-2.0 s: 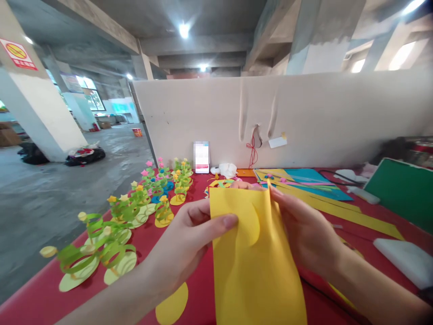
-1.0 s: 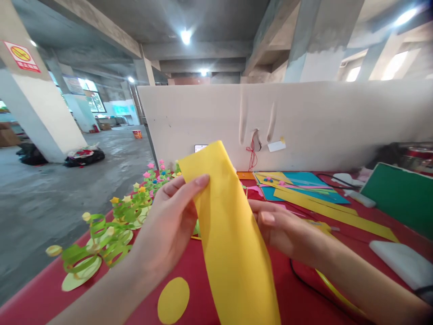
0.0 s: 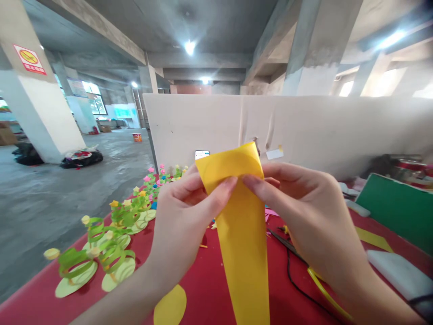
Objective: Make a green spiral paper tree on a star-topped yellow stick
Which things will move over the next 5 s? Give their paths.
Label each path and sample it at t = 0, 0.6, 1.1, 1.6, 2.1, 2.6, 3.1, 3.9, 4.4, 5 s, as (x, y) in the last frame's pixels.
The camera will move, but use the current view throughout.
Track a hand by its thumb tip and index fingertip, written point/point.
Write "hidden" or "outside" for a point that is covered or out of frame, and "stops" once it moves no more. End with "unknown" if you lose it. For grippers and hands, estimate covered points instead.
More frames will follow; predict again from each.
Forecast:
long yellow paper strip: (242, 244) (248, 234) (261, 239) (266, 240) (269, 239) (270, 238) (272, 237) (279, 266) (286, 296) (300, 306)
yellow paper circle: (231, 179) (236, 174) (243, 180) (248, 187) (252, 187) (252, 187) (256, 184) (227, 219) (222, 266) (231, 285)
left hand: (236, 179)/(240, 174) (236, 173)/(233, 160) (226, 174)/(245, 175) unknown
right hand: (249, 177)/(242, 183) (252, 167)/(240, 164) (260, 174)/(252, 176) (262, 180)/(254, 180) (267, 181)/(255, 176) (264, 185)/(252, 180) (269, 180)/(257, 179) (238, 223)/(236, 231) (232, 263)/(245, 269) (238, 279)/(248, 278)

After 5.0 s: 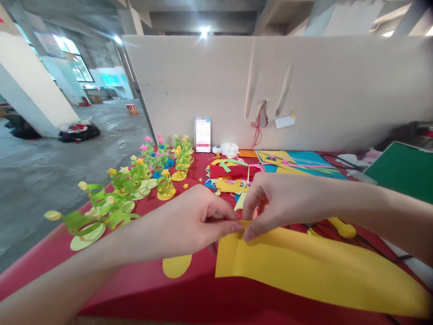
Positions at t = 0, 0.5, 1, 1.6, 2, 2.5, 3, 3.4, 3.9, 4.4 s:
long yellow paper strip: (315, 266) (312, 270) (308, 272) (292, 249) (287, 233) (284, 234) (283, 229) (283, 233) (283, 238) (283, 238)
yellow paper circle: (237, 246) (225, 256) (231, 256) (234, 210) (232, 193) (231, 193) (234, 190) (234, 195) (233, 200) (233, 200)
left hand: (241, 225)/(233, 244) (223, 234)/(215, 253) (233, 234)/(218, 255) (234, 220)/(238, 229) (235, 211)/(244, 218) (235, 213)/(242, 216) (221, 207)/(242, 202) (228, 204)/(243, 202) (235, 226)/(249, 216) (230, 227)/(242, 227)
right hand: (246, 241)/(255, 239) (258, 241)/(267, 247) (251, 253)/(252, 251) (246, 214)/(242, 219) (251, 203)/(244, 208) (250, 204)/(239, 207) (253, 202)/(244, 204) (254, 206)/(241, 203) (251, 215)/(231, 202) (253, 210)/(230, 197)

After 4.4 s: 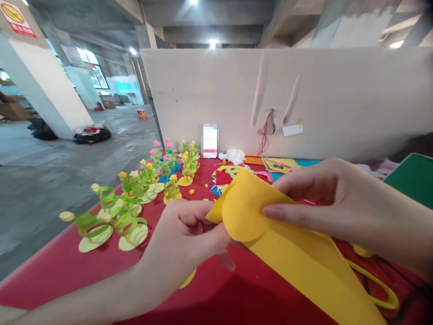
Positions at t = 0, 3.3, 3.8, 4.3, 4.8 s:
long yellow paper strip: (301, 256) hidden (258, 249) (308, 272) (362, 237)
yellow paper circle: (246, 211) hidden hidden hidden (197, 303)

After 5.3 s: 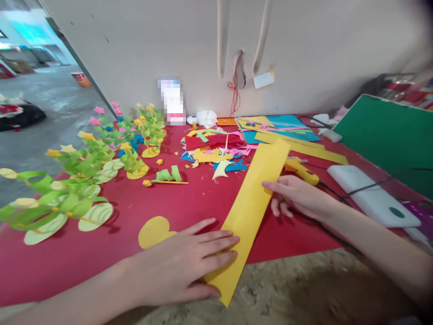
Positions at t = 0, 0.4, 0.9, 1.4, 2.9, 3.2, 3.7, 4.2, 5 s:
long yellow paper strip: (252, 206) (239, 202) (239, 199) (238, 199) (239, 193) (238, 194) (238, 193) (239, 190) (237, 195)
left hand: (223, 297)/(242, 259) (227, 284)/(238, 236) (215, 269)/(233, 228) (216, 240)/(231, 214) unknown
right hand: (262, 184)/(263, 193) (253, 238)/(249, 231) (239, 280)/(225, 263) (240, 279)/(222, 264) (240, 283)/(220, 268) (240, 285)/(221, 269) (240, 283)/(220, 266) (240, 282)/(223, 267) (252, 281)/(234, 251)

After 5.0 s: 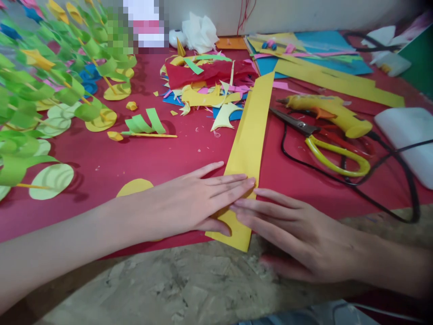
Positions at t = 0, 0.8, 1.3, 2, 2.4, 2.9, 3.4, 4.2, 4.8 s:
long yellow paper strip: (248, 152) (249, 149) (250, 147) (250, 148) (251, 143) (252, 145) (253, 145) (246, 164) (247, 163)
right hand: (264, 255)/(242, 222) (275, 222)/(254, 208) (275, 258)/(252, 242) (279, 243)/(257, 223) (268, 242)/(249, 227) (268, 257)/(248, 242) (274, 218)/(255, 200) (272, 249)/(248, 229) (278, 207)/(260, 194)

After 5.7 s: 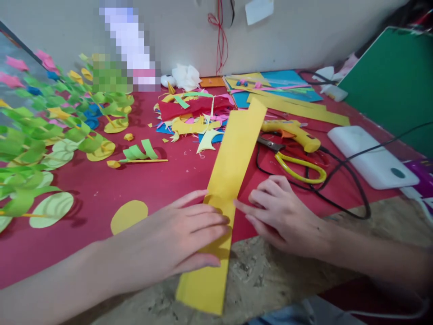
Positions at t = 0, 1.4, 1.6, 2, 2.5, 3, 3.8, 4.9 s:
long yellow paper strip: (223, 194) (215, 227) (215, 229) (209, 238) (205, 241) (205, 242) (204, 240) (208, 230)
left hand: (220, 257)/(231, 230) (222, 261)/(226, 209) (222, 259)/(226, 209) (222, 260)/(223, 222) (219, 252)/(223, 204) (221, 253)/(223, 203) (221, 250)/(224, 206) (222, 244)/(228, 213)
right hand: (249, 215)/(237, 210) (246, 197)/(231, 185) (246, 186)/(234, 174) (236, 221)/(222, 208) (235, 225)/(220, 210) (248, 179)/(233, 170) (237, 152)/(218, 144) (245, 198)/(232, 178)

